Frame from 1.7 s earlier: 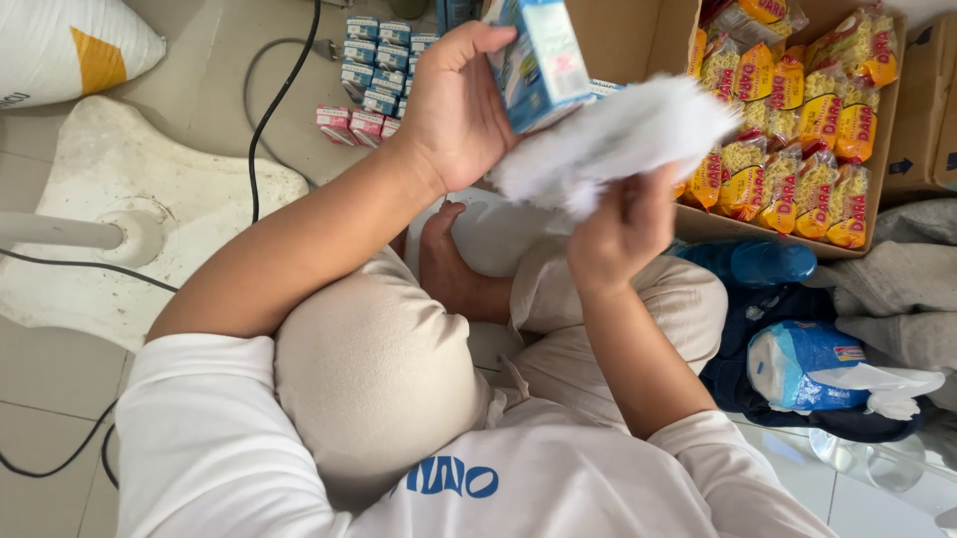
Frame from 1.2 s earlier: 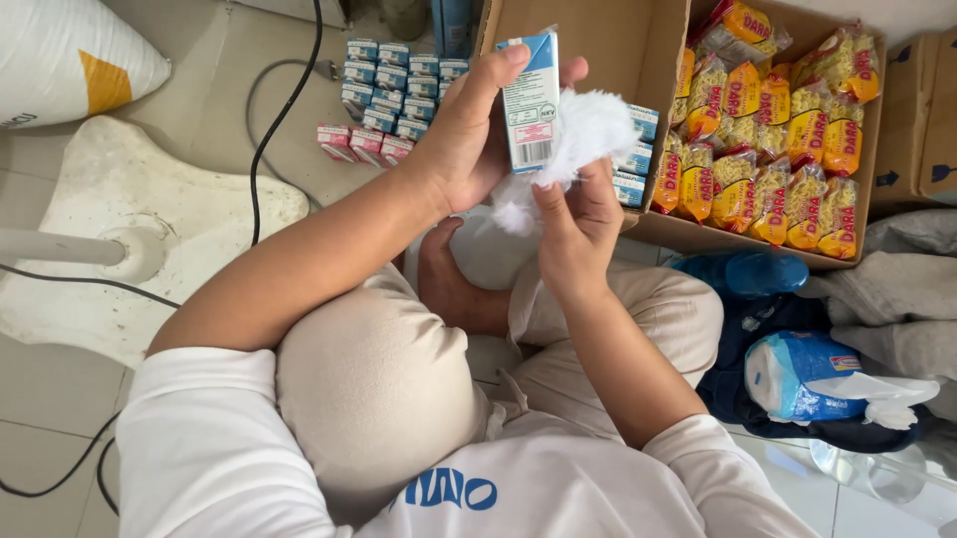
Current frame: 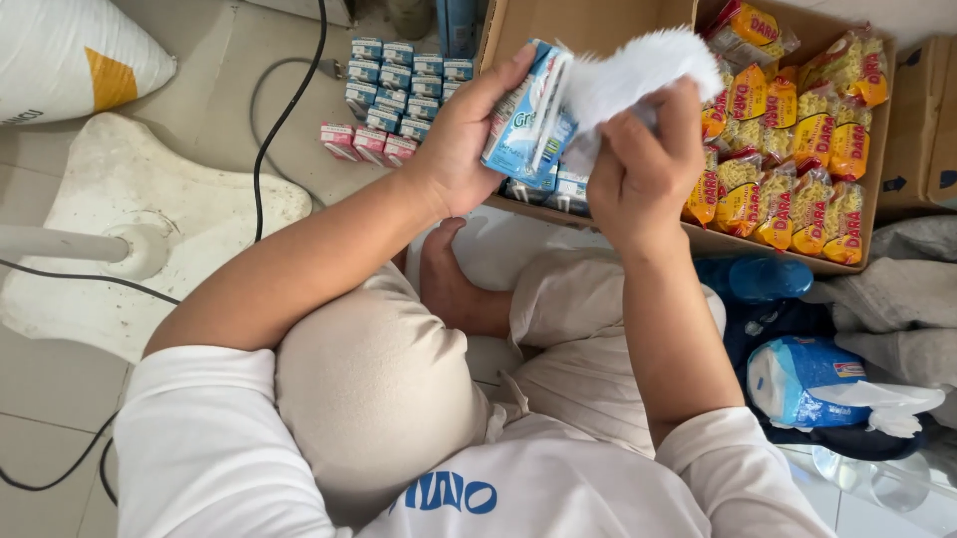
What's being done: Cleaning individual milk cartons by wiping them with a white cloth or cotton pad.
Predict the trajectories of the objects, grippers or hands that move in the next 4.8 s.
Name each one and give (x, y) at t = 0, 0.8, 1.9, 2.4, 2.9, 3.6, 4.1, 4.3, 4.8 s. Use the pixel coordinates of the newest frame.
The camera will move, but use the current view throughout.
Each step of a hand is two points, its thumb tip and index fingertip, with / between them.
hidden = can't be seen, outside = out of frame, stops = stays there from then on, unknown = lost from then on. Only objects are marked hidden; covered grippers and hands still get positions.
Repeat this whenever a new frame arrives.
blue Greenfields milk carton: (531, 114) (529, 130) (528, 118) (523, 104) (524, 114) (522, 95) (507, 100) (508, 92) (515, 94)
fluffy white cloth: (636, 82) (622, 97) (621, 85) (600, 82) (598, 77) (656, 128) (550, 128) (530, 180) (648, 132)
left hand: (528, 53)/(555, 80) (525, 68)/(533, 90) (515, 47)/(537, 81) (511, 37)/(551, 44) (516, 50)/(553, 60) (492, 34)/(533, 48) (489, 42)/(520, 44) (475, 33)/(509, 32) (483, 28)/(524, 49)
right hand: (625, 115)/(611, 131) (596, 150)/(618, 89) (537, 214)/(641, 49) (594, 108)/(581, 86) (592, 112)/(572, 71) (651, 187)/(706, 84) (553, 148)/(539, 89) (552, 189)/(523, 155) (702, 128)/(681, 123)

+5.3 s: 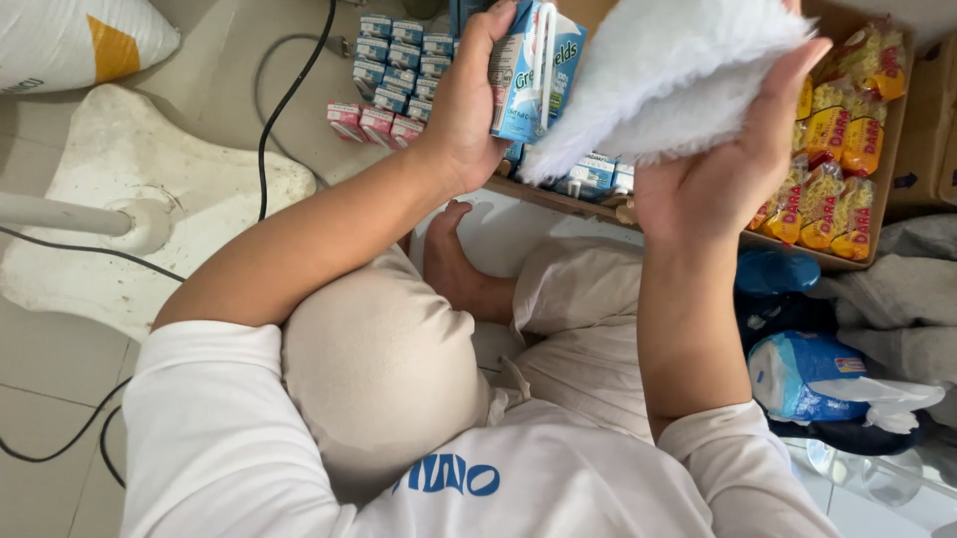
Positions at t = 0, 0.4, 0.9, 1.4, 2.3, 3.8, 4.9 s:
blue Greenfields milk carton: (535, 70) (530, 75) (531, 86) (533, 98) (523, 57) (525, 76) (535, 90)
fluffy white cloth: (673, 82) (679, 34) (559, 59) (605, 67) (536, 122) (561, 109) (608, 84)
left hand: (506, 13)/(550, 29) (509, 11)/(551, 14) (513, 14)/(535, 36) (534, 29)/(567, 39) (493, 11)/(513, 62) (516, 26)/(540, 70) (521, 6)/(576, 27)
right hand: (812, 68)/outside (814, 40)/outside (540, 125)/(543, 80) (595, 111)/(598, 55) (542, 174)/(513, 141) (569, 145)/(548, 104) (598, 151)/(582, 110)

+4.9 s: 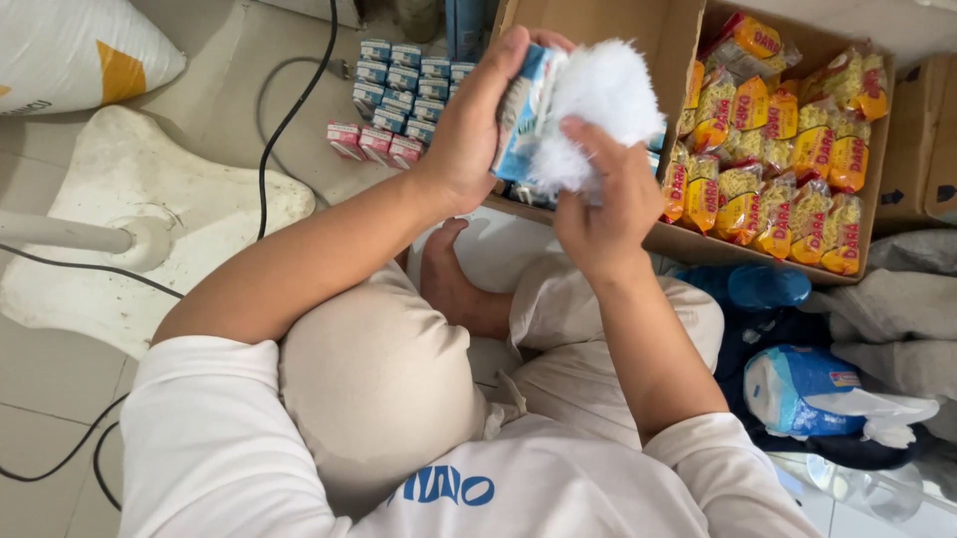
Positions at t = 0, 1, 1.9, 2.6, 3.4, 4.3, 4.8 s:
blue Greenfields milk carton: (531, 114) (514, 109) (528, 111) (521, 118) (521, 113) (519, 58) (515, 98)
fluffy white cloth: (601, 108) (578, 91) (659, 92) (603, 122) (601, 96) (545, 110) (563, 87)
left hand: (517, 37)/(570, 56) (509, 32)/(548, 42) (500, 32)/(553, 51) (509, 38)/(556, 61) (506, 34)/(552, 57) (498, 30)/(541, 40) (523, 51)/(532, 92)
right hand: (592, 170)/(576, 132) (547, 165)/(580, 87) (658, 136)/(683, 123) (601, 175)/(577, 166) (593, 135)/(581, 126) (517, 181)/(519, 137) (554, 141)/(554, 98)

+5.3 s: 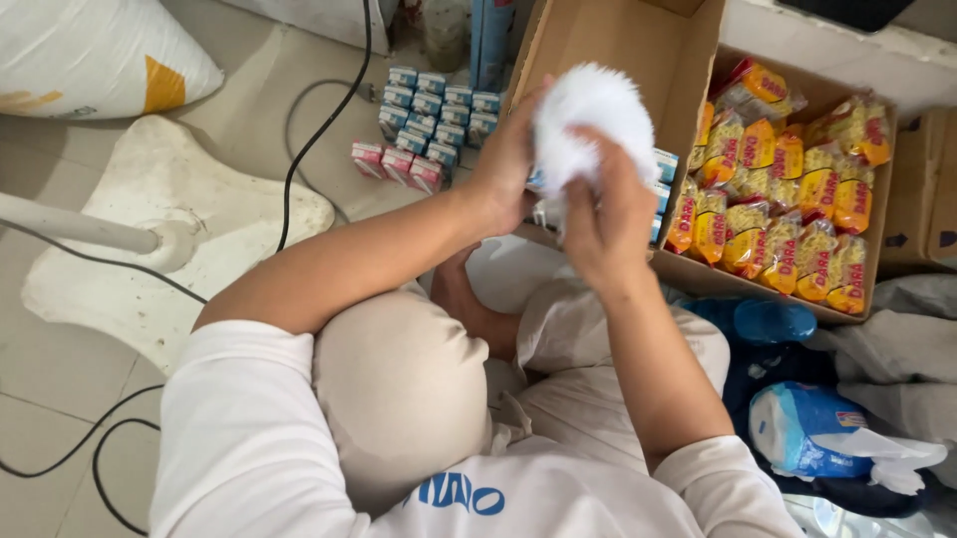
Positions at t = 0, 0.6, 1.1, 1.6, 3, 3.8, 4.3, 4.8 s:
blue Greenfields milk carton: (538, 157) (549, 126) (538, 107) (533, 109) (564, 149) (567, 146) (559, 136) (547, 128)
fluffy white cloth: (592, 131) (697, 118) (561, 164) (557, 187) (634, 129) (633, 131) (638, 161) (570, 194)
left hand: (548, 82)/(571, 119) (543, 82)/(563, 69) (523, 62)/(521, 99) (515, 54)/(541, 88) (546, 80)/(590, 76) (542, 73)/(589, 77) (525, 69)/(540, 110) (513, 64)/(522, 103)
right hand: (583, 181)/(578, 136) (706, 179)/(768, 138) (564, 217)/(545, 191) (568, 226)/(580, 186) (630, 156)/(628, 121) (633, 148)/(635, 117) (650, 168)/(667, 138) (588, 217)/(566, 196)

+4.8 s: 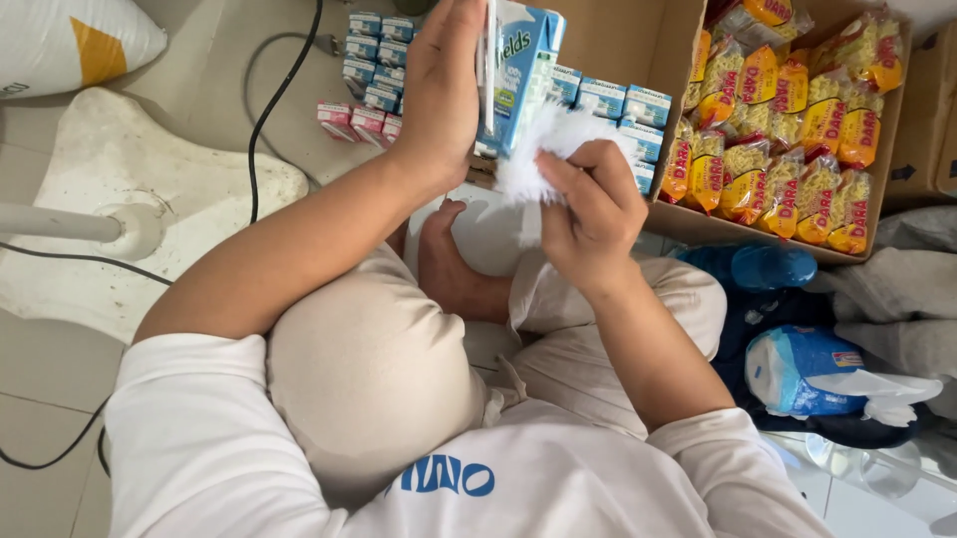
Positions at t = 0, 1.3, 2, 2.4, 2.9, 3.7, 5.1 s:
blue Greenfields milk carton: (519, 78) (548, 55) (508, 30) (533, 59) (545, 93) (562, 77) (548, 77)
fluffy white cloth: (550, 154) (699, 101) (529, 98) (686, 94) (622, 47) (719, 54) (634, 70)
left hand: outside/(489, 49) (522, 23)/(522, 29) (464, 1)/outside (564, 90)/(533, 26) (576, 128)/(557, 55) (553, 112)/(573, 41) (585, 115)/(559, 24)
right hand: (572, 179)/(546, 157) (692, 146)/(743, 138) (522, 162)/(519, 130) (700, 145)/(704, 85) (639, 99)/(627, 134) (704, 70)/(679, 19) (627, 67)/(620, 36)

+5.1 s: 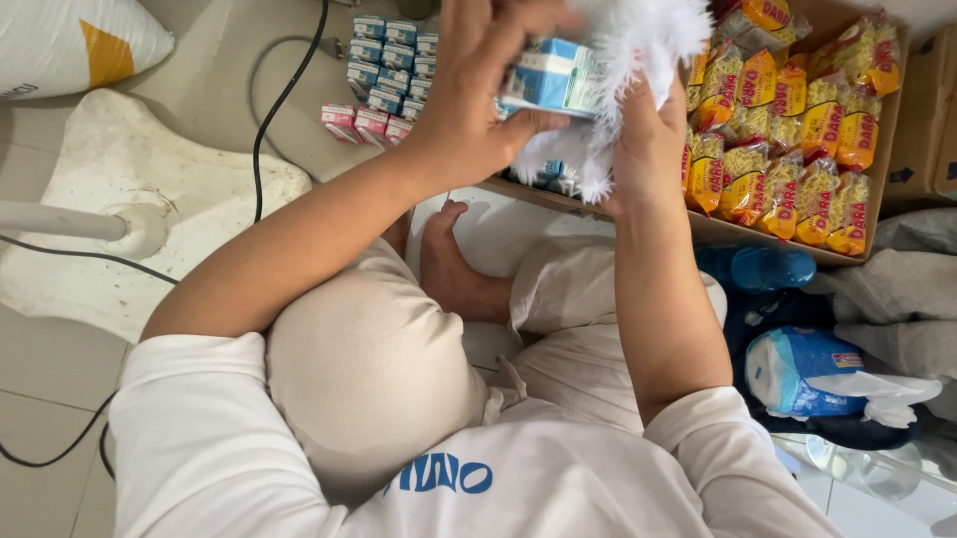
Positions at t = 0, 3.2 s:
blue Greenfields milk carton: (550, 79) (505, 82)
fluffy white cloth: (636, 72) (612, 225)
right hand: (628, 69)/(621, 38) (637, 233)/(636, 222)

